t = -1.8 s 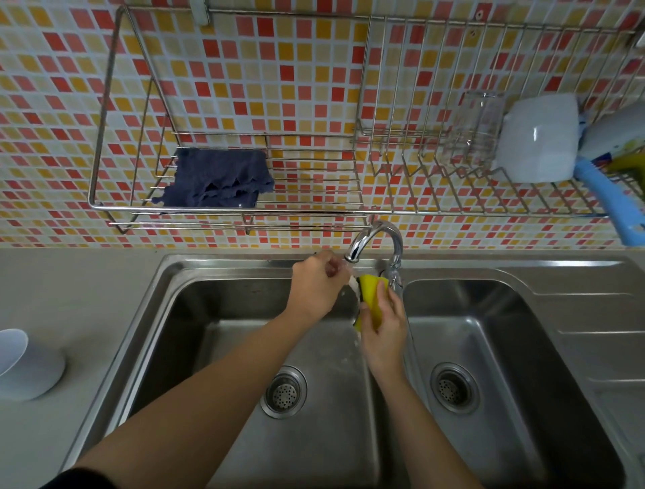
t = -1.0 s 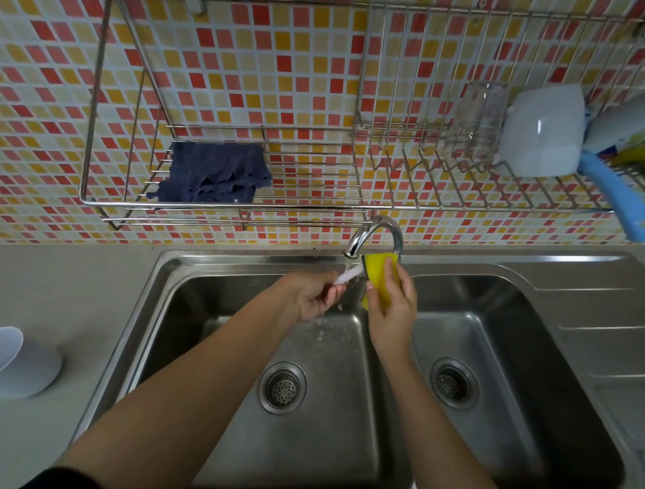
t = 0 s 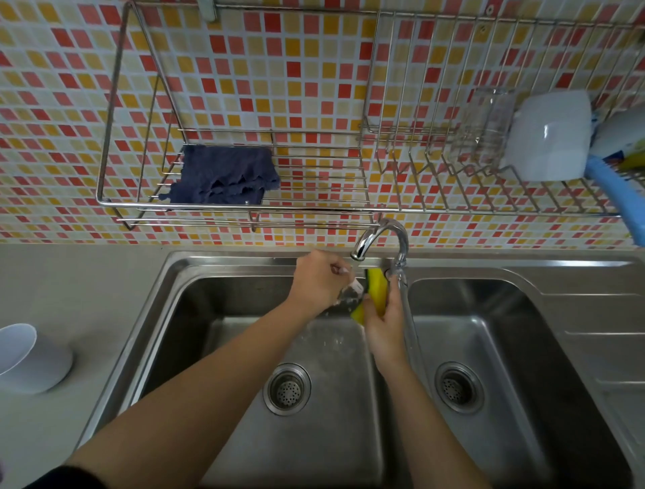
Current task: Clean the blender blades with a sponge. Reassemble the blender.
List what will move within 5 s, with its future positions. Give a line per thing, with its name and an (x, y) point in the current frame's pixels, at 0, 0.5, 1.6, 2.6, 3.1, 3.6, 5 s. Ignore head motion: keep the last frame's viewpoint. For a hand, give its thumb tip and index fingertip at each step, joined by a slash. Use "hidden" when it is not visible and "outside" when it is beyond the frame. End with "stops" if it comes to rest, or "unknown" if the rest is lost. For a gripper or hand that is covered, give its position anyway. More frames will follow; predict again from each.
yellow sponge: (373, 292) (340, 277) (377, 297) (318, 153) (312, 182) (330, 179) (330, 179)
small white blender blade piece: (355, 285) (295, 296) (275, 330) (241, 329) (204, 327) (99, 317) (19, 359)
left hand: (347, 269)/(348, 269) (293, 275)/(288, 292) (279, 308)/(269, 314) (243, 298)/(236, 299) (210, 304)/(207, 295) (70, 289)/(73, 284) outside
right hand: (367, 292)/(384, 270) (345, 267)/(336, 266) (373, 299)/(372, 301) (302, 139)/(310, 103) (283, 140)/(281, 131) (208, 356)/(203, 346) outside/(45, 340)

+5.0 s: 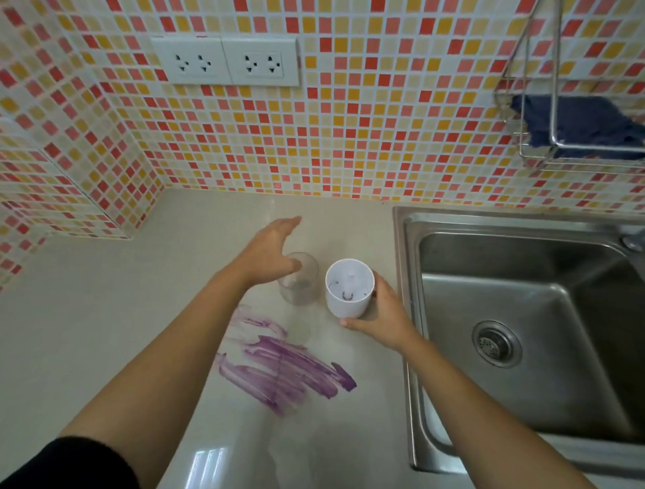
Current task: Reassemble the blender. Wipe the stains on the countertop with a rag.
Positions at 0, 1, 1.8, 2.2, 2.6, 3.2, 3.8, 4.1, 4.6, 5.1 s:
white blender body: (349, 288) (356, 279) (346, 269) (339, 274) (338, 283) stops
clear blender cup: (299, 278) (328, 289) (333, 303) (328, 302) hidden hidden hidden hidden hidden hidden
dark blue rag: (579, 126) (579, 126) (579, 126) (579, 126) (579, 126) (579, 126) (580, 128) (592, 125) outside (302, 313)
left hand: (302, 273)/(298, 221) (347, 313)/(333, 269) (347, 315)/(337, 278) (345, 315)/(328, 277) (298, 305)/(296, 262) (602, 94)/(605, 66) (552, 129)/(530, 121) (582, 120)/(557, 100) outside (263, 287)/(268, 286)
right hand: (337, 320)/(358, 276) (373, 303)/(352, 234) (349, 285)/(357, 237) (338, 296)/(348, 244) (338, 306)/(352, 249) outside (604, 124)/(605, 121) (604, 124)/(600, 110) outside (331, 310)/(327, 271)

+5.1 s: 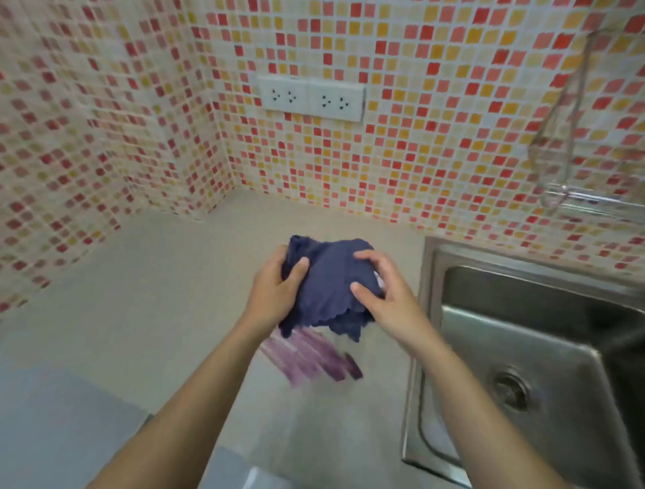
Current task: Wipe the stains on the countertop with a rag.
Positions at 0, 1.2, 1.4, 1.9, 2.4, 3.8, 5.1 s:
white blender body: (362, 281) (362, 281) (362, 281) (362, 281) (362, 281) (420, 273) (425, 260)
dark blue rag: (328, 284) (264, 314) (229, 339) (214, 351) (230, 330) (322, 382) (271, 308)
left hand: (302, 259)/(306, 260) (279, 313)/(293, 301) (250, 348)/(260, 326) (239, 343)/(247, 321) (247, 325)/(247, 304) (341, 401)/(359, 383) (294, 304)/(298, 291)
right hand: (350, 285)/(353, 254) (369, 362)/(395, 341) (372, 361)/(399, 339) (372, 361)/(398, 339) (378, 360)/(400, 339) (397, 294)/(432, 269) (399, 284)/(434, 256)

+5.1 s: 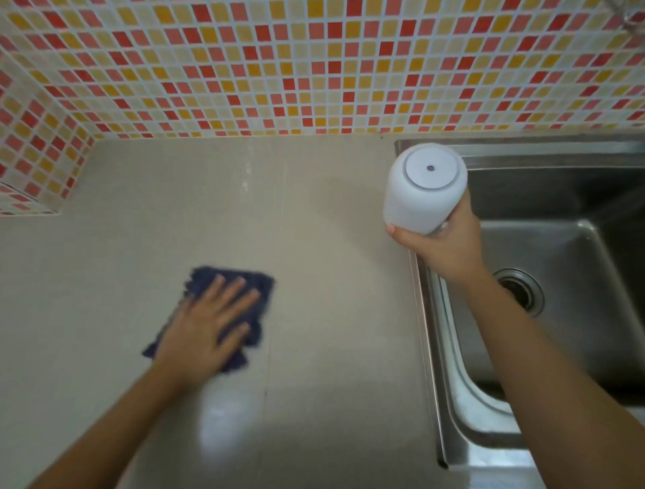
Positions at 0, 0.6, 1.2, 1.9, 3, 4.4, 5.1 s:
white blender body: (424, 189) (375, 183) (309, 206) stops
dark blue rag: (215, 317) (228, 381) (165, 369) (126, 410) outside (411, 372) outside
left hand: (246, 305)/(247, 277) (250, 384)/(266, 345) (193, 353)/(198, 321) (168, 413)/(182, 369) outside/(276, 452) (457, 372)/(443, 324) outside
right hand: (389, 232)/(431, 176) (345, 225)/(380, 170) (286, 251)/(336, 187) (405, 376)/(426, 329) (455, 474)/(452, 407) (549, 437)/(525, 399) outside

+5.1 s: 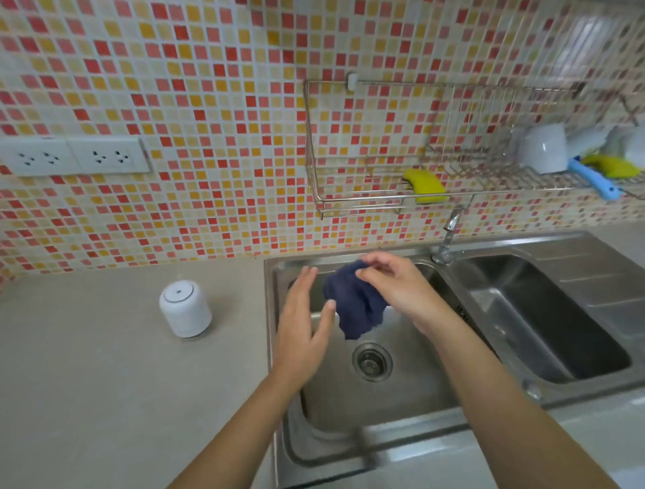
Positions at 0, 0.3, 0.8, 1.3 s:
dark blue rag: (356, 298) (399, 241) (386, 144) (365, 192)
left hand: (335, 300)/(319, 265) (376, 232)/(367, 221) (374, 106)/(368, 93) (352, 171)/(344, 168)
right hand: (359, 269)/(352, 263) (415, 198)/(412, 190) (418, 112)/(421, 107) (383, 171)/(377, 167)

